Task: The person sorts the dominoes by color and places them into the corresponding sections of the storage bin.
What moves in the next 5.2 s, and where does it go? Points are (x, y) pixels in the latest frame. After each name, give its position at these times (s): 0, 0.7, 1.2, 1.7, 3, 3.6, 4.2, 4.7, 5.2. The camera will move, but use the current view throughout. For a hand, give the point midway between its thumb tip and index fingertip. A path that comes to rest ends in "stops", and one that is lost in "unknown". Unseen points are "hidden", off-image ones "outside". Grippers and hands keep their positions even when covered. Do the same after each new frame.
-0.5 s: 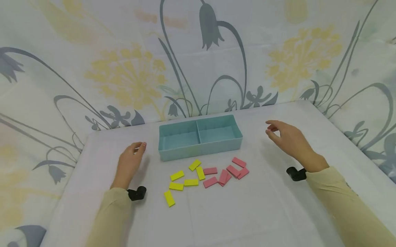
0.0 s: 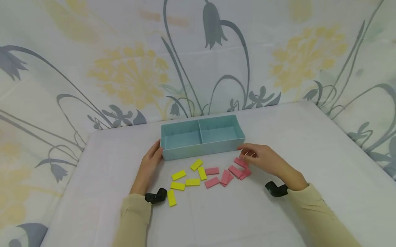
pink domino: (225, 177) (225, 177) (224, 178) (219, 173) (214, 146) (220, 136) (218, 133) (213, 136) (213, 140)
right hand: (240, 154) (224, 177) (224, 179) (219, 173) (216, 146) (221, 133) (219, 131) (216, 136) (213, 140)

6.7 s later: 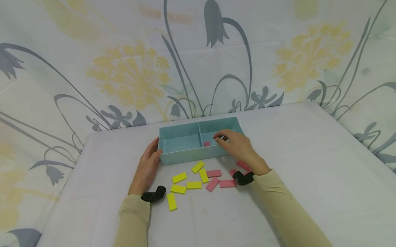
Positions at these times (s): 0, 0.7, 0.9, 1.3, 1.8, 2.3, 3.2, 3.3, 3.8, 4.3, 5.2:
pink domino: (243, 165) (243, 165) (243, 165) (243, 165) (243, 165) (243, 165) (242, 165) (242, 164) (241, 163) (236, 156) (230, 144)
right hand: (216, 139) (224, 132) (226, 132) (232, 138) (236, 147) (241, 154) (244, 165) (244, 165) (243, 163) (237, 157) (231, 143)

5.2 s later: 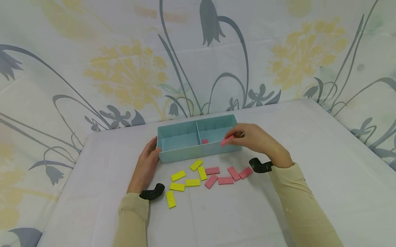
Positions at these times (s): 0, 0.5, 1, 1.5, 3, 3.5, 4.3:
pink domino: (228, 141) (229, 133) (223, 134) (220, 137) (212, 142) stops
right hand: (229, 140) (229, 134) (224, 135) (221, 138) (219, 138) (220, 138) (219, 134)

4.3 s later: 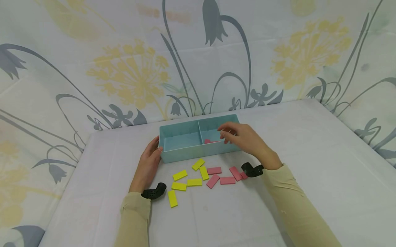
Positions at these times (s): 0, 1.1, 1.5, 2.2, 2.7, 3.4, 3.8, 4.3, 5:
pink domino: (214, 170) (214, 170) (214, 170) (213, 171) (214, 172) (214, 172) (213, 166) (211, 157) (213, 137)
right hand: (221, 134) (215, 157) (215, 162) (217, 169) (217, 171) (217, 171) (214, 163) (214, 157) (217, 137)

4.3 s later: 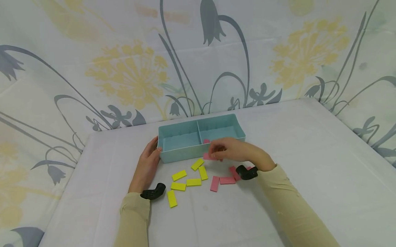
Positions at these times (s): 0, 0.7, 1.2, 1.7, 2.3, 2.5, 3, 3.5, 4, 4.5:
pink domino: (210, 156) (212, 137) (217, 131) (218, 130) (219, 132) (219, 132) (215, 135) stops
right hand: (213, 157) (216, 137) (220, 132) (220, 134) (220, 137) (219, 137) (219, 136) (219, 136) (218, 135) (211, 145)

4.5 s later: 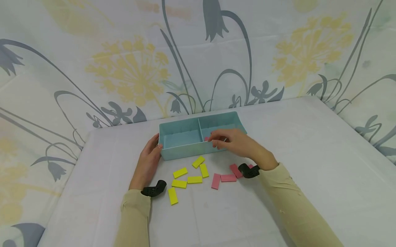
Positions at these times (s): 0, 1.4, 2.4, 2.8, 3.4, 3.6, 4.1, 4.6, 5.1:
pink domino: (216, 181) (216, 181) (215, 182) (215, 181) (213, 171) (213, 165) (214, 151) (218, 140) (223, 132)
right hand: (212, 143) (215, 177) (215, 181) (216, 176) (213, 164) (213, 160) (215, 147) (220, 136) (227, 128)

